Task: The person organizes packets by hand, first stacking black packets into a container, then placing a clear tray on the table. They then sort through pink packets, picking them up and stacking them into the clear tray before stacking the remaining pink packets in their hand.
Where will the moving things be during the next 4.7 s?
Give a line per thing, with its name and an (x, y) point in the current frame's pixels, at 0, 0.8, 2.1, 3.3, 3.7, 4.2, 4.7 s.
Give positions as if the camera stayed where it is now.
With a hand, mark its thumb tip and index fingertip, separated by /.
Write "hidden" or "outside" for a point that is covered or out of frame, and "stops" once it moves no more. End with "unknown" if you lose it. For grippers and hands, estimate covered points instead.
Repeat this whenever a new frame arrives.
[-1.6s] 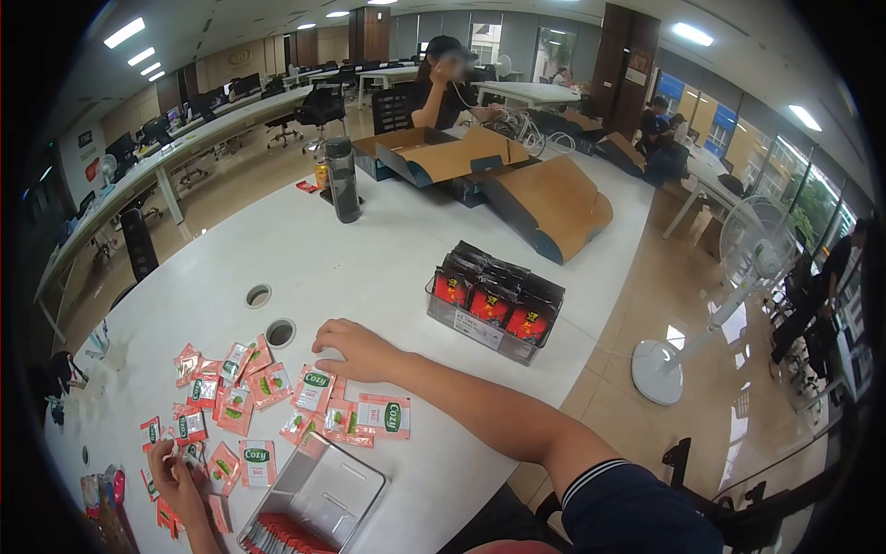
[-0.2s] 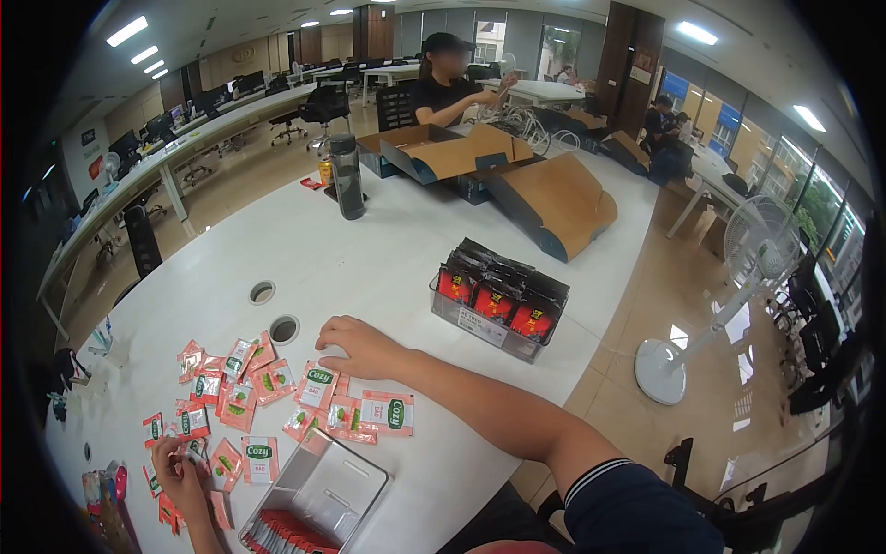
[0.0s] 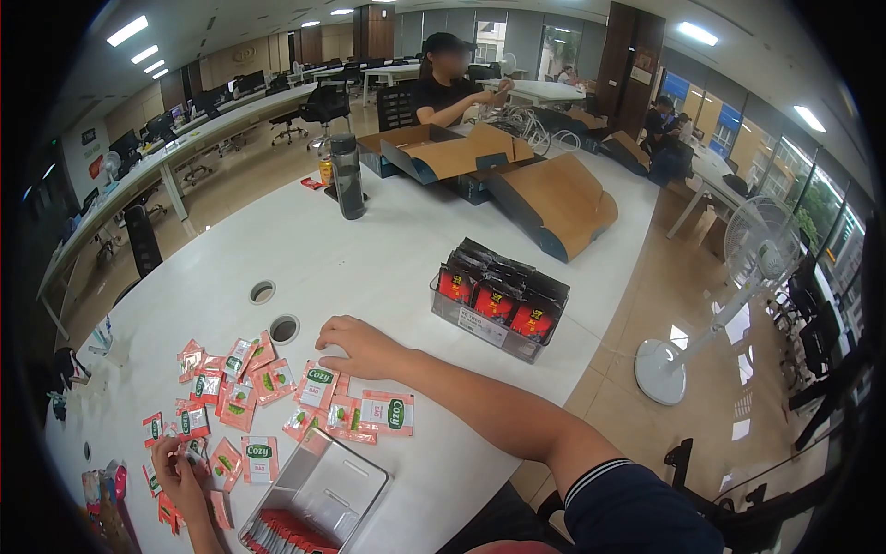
left hand: (180, 459)/(178, 445) (179, 456)/(182, 451) (180, 461)/(186, 456) (185, 465)/(188, 459) (185, 457)/(188, 459) (188, 460)/(189, 460) (181, 455)/(180, 448)

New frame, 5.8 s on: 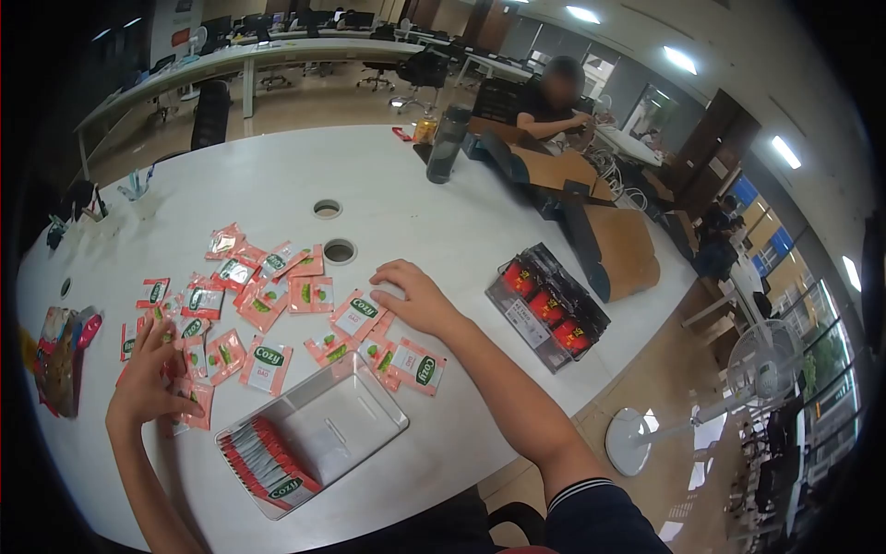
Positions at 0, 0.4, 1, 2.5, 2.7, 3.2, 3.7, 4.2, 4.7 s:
light pink tea packet: hidden hidden (176, 347) (292, 281) (302, 278) (304, 288) (293, 269) (257, 278) (298, 276)
left hand: (195, 417)/(173, 369) (189, 401)/(170, 375) (181, 346)/(172, 336) (288, 312)/(287, 286) (285, 302)/(286, 282) (285, 311)/(286, 286) (272, 300)/(277, 281) (239, 284)/(269, 270) (282, 307)/(301, 295)

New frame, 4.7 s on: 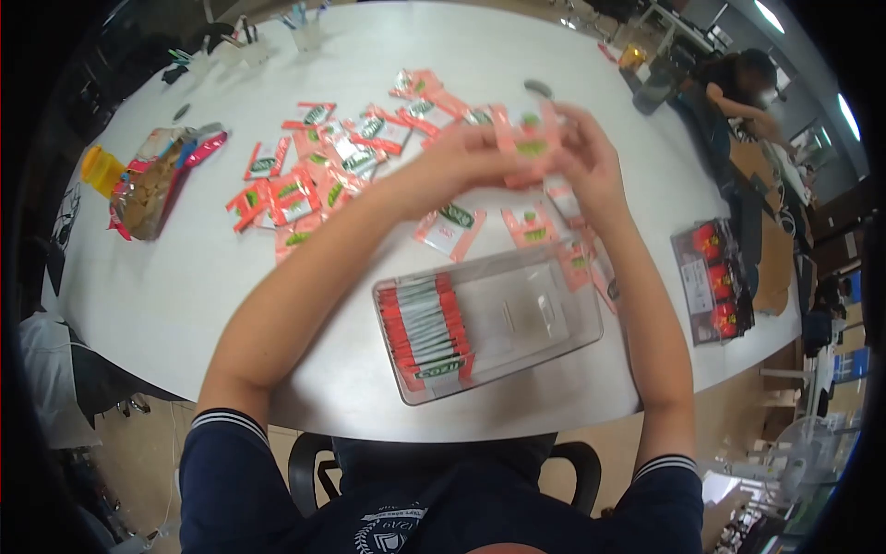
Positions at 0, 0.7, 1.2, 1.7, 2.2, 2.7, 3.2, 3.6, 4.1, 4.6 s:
light pink tea packet: (526, 138) (506, 222) stops
stack of red-pink Cozy packets: (381, 130) (384, 122) (355, 105) (342, 117) (333, 115) (335, 116) (339, 115) (336, 115) (340, 122) (332, 121)
red-pink Cozy tea packet: (422, 115) (422, 115) (424, 110) (372, 115) hidden hidden hidden hidden hidden hidden
red-pink Cozy tea packet: hidden (457, 151) (457, 151) (457, 151) (456, 170) (381, 102) (395, 90) (347, 79) hidden hidden
left hand: (526, 160)/(538, 158) (375, 131)/(351, 127) (357, 117)/(365, 104) (344, 100)/(378, 94) (345, 118)/(354, 86) (355, 101)/(368, 85) (353, 105)/(374, 85) (361, 109)/(375, 89) (341, 111)/(345, 78) (349, 103)/(351, 86)
right hand: (541, 155)/(534, 140) (571, 188)/(575, 181) (443, 118)/(430, 100) (383, 97)/(388, 85) (464, 162)/(463, 147) (417, 107)/(417, 104) (407, 80)/(413, 79) (372, 90)/(382, 106) (395, 107)/(386, 96) (415, 102)/(409, 99)

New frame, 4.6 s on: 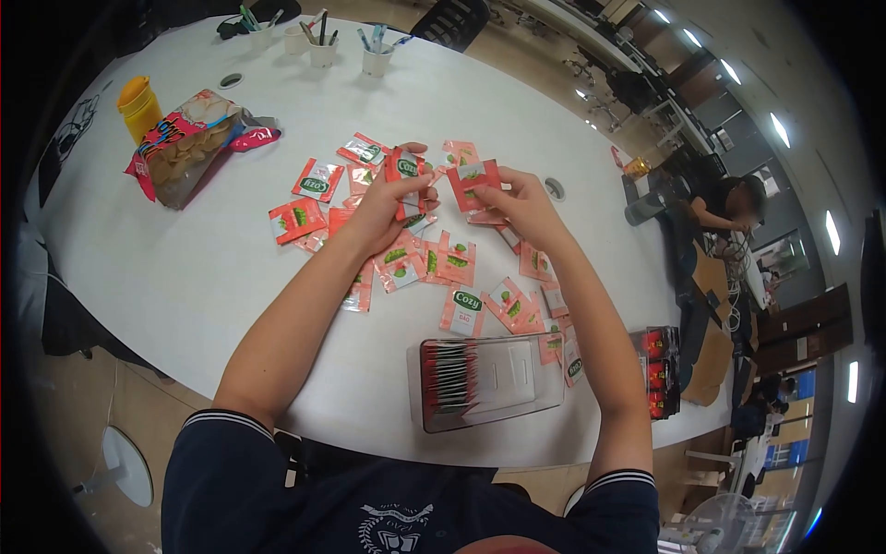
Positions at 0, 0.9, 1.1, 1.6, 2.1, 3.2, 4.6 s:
stack of red-pink Cozy packets: (406, 183) (386, 181) (396, 180) (404, 188) (397, 178) (280, 106) (246, 113)
red-pink Cozy tea packet: hidden (515, 230) (516, 222) (517, 200) (519, 175) hidden hidden
red-pink Cozy tea packet: (318, 179) (318, 179) (318, 179) (318, 179) (318, 179) (318, 179) (293, 209)
left hand: (429, 177)/(426, 154) (394, 161)/(399, 138) (401, 166)/(408, 144) (399, 151)/(423, 147) (370, 145)/(400, 150) (251, 93)/(275, 77) (233, 93)/(241, 79)
right hand: (476, 193)/(467, 184) (512, 223)/(522, 220) (513, 247)/(526, 253) (504, 240)/(514, 239) (535, 164)/(532, 166) (365, 160)/(369, 136) (312, 207)/(302, 189)

